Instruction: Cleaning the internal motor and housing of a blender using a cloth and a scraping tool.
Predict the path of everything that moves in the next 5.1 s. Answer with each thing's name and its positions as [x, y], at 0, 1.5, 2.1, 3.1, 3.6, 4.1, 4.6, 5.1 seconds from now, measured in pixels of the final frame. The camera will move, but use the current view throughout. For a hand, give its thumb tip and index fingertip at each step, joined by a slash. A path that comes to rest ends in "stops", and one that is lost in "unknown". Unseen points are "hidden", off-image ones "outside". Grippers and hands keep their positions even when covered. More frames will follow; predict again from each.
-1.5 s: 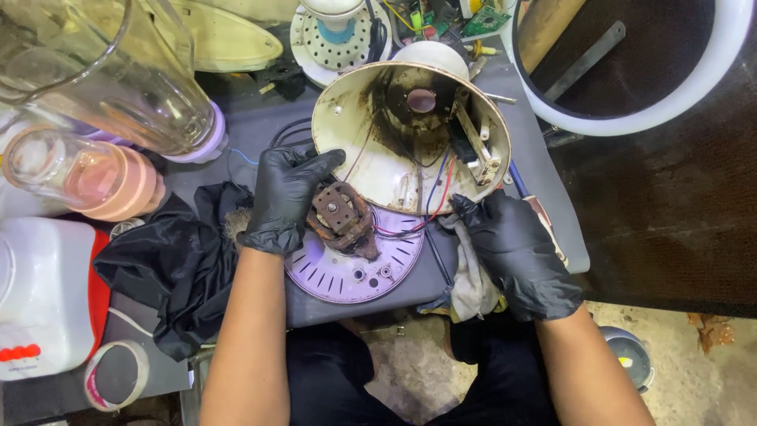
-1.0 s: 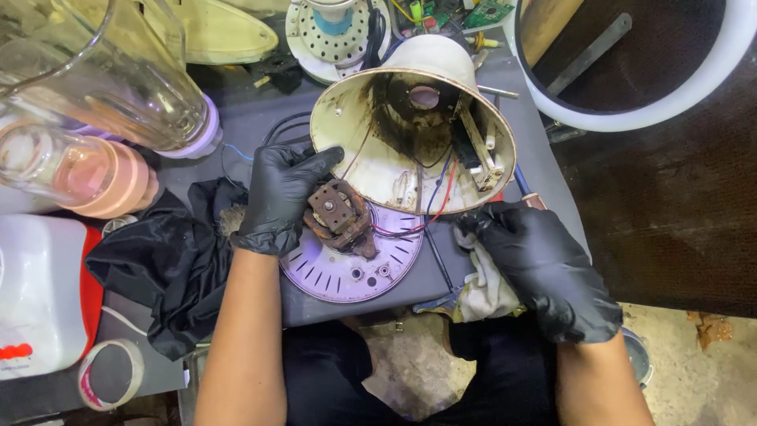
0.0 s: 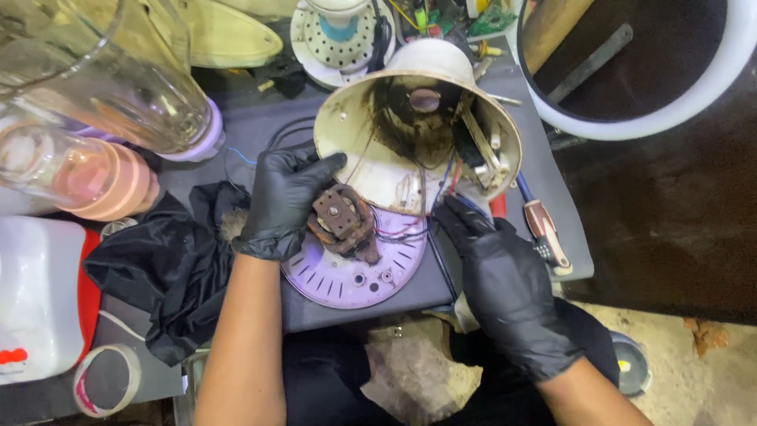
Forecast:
grey cleaning cloth: [471, 266] [470, 271] [469, 268] [469, 271] [451, 283] [452, 282] [448, 284] [452, 289]
left hand: [351, 150]/[344, 144] [343, 155]/[335, 149] [347, 151]/[340, 147] [341, 156]/[334, 150] [347, 156]/[340, 155] [348, 153]/[343, 149] [340, 152]/[335, 152] [338, 154]/[333, 154]
right hand: [459, 250]/[437, 237] [461, 238]/[439, 200] [469, 233]/[447, 204] [473, 235]/[457, 199] [431, 218]/[429, 208] [430, 215]/[427, 204] [437, 225]/[432, 214] [438, 222]/[433, 203]

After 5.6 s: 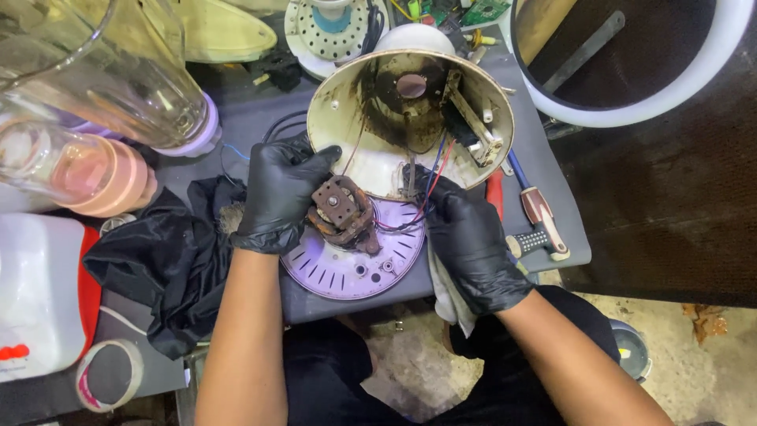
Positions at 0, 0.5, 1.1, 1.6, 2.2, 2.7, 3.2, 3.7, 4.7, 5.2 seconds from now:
left hand: [339, 149]/[333, 153] [334, 149]/[330, 156] [352, 143]/[340, 144] [336, 153]/[326, 153] [335, 153]/[328, 152] [333, 155]/[325, 153] [328, 158]/[323, 157] [332, 157]/[327, 162] [328, 155]/[322, 163] [323, 151]/[320, 156]
right hand: [430, 206]/[422, 187] [435, 203]/[429, 182] [453, 229]/[442, 210] [449, 214]/[438, 188] [458, 204]/[443, 181] [442, 212]/[443, 187] [435, 203]/[432, 187] [438, 203]/[443, 188] [442, 208]/[432, 186] [441, 221]/[432, 213]

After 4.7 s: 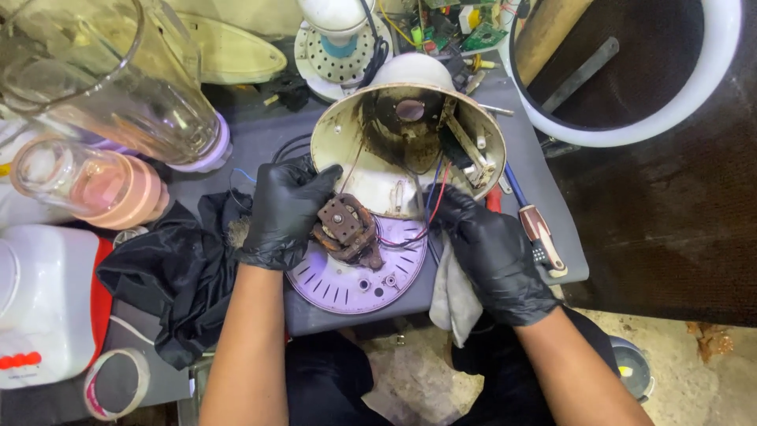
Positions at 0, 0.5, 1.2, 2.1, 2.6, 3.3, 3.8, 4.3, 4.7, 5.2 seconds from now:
grey cleaning cloth: [453, 291] [454, 292] [454, 298] [427, 299] [425, 290] [421, 290] [425, 285] [419, 294] [430, 274] [407, 290]
left hand: [331, 172]/[326, 179] [326, 168]/[323, 173] [334, 170]/[333, 170] [337, 167]/[335, 169] [340, 166]/[338, 166] [338, 163]/[335, 169] [338, 166]/[335, 173] [331, 168]/[327, 173] [333, 168]/[329, 173] [339, 161]/[337, 164]
right hand: [441, 223]/[431, 201] [441, 235]/[432, 227] [443, 239]/[438, 220] [376, 207]/[388, 190] [400, 207]/[403, 202] [384, 200]/[388, 201] [408, 212]/[386, 201] [415, 241]/[386, 212] [418, 196]/[408, 177] [395, 204]/[379, 189]

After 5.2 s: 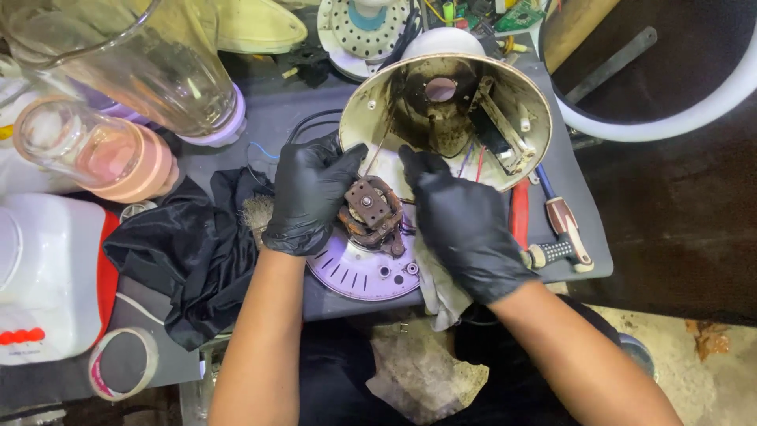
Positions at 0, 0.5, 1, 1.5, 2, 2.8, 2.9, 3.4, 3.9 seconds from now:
grey cleaning cloth: [438, 279] [438, 282] [435, 281] [437, 278] [452, 271] [500, 271] [507, 269] [474, 276] [479, 294]
left hand: [370, 141]/[365, 144] [369, 145]/[363, 147] [364, 147]/[355, 153] [355, 148]/[350, 153] [361, 150]/[354, 151] [370, 135]/[361, 125] [376, 127]/[367, 120] [364, 146]/[372, 144] [382, 146]/[377, 147]
right hand: [429, 189]/[412, 173] [407, 189]/[418, 189] [401, 196]/[414, 194] [412, 188]/[415, 183] [440, 201]/[422, 176] [532, 200]/[521, 179] [535, 206]/[521, 182] [488, 215]/[459, 193] [477, 217]/[467, 232]

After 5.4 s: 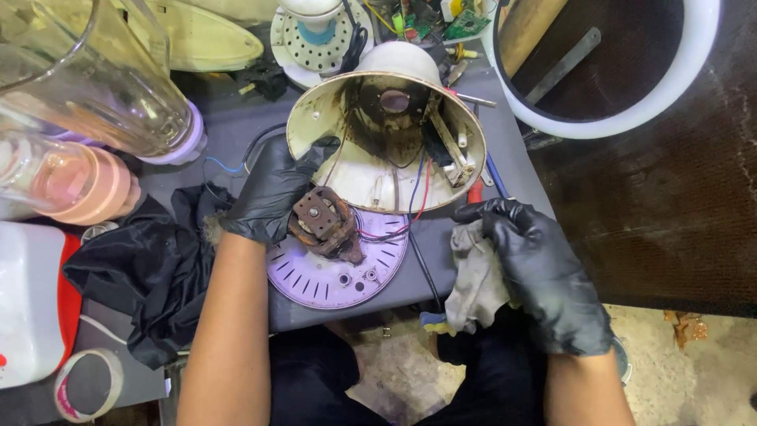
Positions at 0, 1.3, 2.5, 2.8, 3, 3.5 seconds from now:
grey cleaning cloth: [475, 278] [434, 286] [429, 297] stops
left hand: [332, 144]/[333, 135] [354, 129]/[339, 139] [344, 142]/[340, 142] [340, 143]/[340, 141] [335, 142]/[338, 137] [333, 150]/[336, 135]
right hand: [481, 210]/[469, 209] [428, 238]/[424, 187] [421, 219]/[419, 188] [419, 209]/[425, 181] [406, 203]/[414, 170] [420, 237]/[403, 175]

